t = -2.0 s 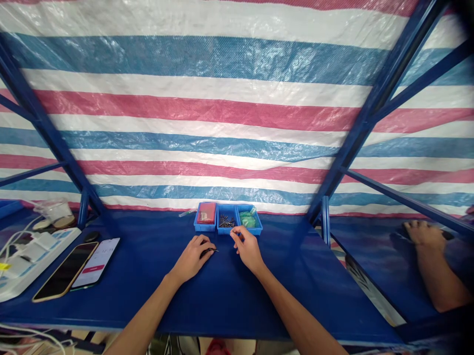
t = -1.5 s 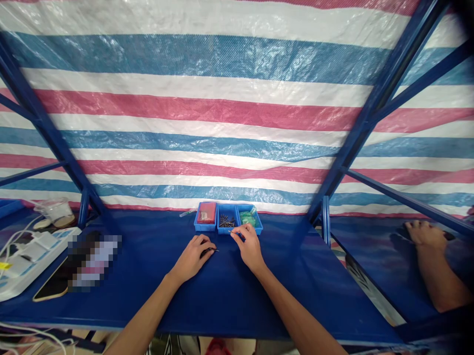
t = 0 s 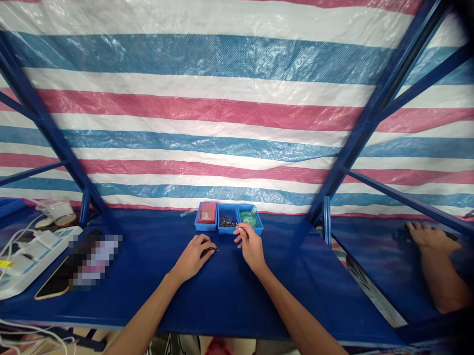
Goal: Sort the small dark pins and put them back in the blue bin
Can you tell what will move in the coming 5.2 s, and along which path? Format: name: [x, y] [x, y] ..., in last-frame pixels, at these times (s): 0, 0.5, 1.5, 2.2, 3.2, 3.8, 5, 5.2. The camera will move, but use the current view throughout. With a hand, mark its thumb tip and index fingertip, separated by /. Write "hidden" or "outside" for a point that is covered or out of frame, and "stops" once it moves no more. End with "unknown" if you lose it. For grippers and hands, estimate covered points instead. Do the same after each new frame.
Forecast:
small dark pin: [217, 249] [216, 249] [217, 249] [217, 248] [227, 236] [239, 229] [234, 228] [234, 230]
right hand: [241, 228]/[236, 229] [236, 228]/[235, 235] [220, 249]/[220, 249] [221, 248]/[220, 251] [234, 234]/[228, 237] [242, 229]/[239, 229] [236, 231]/[235, 232] [235, 231]/[234, 231]

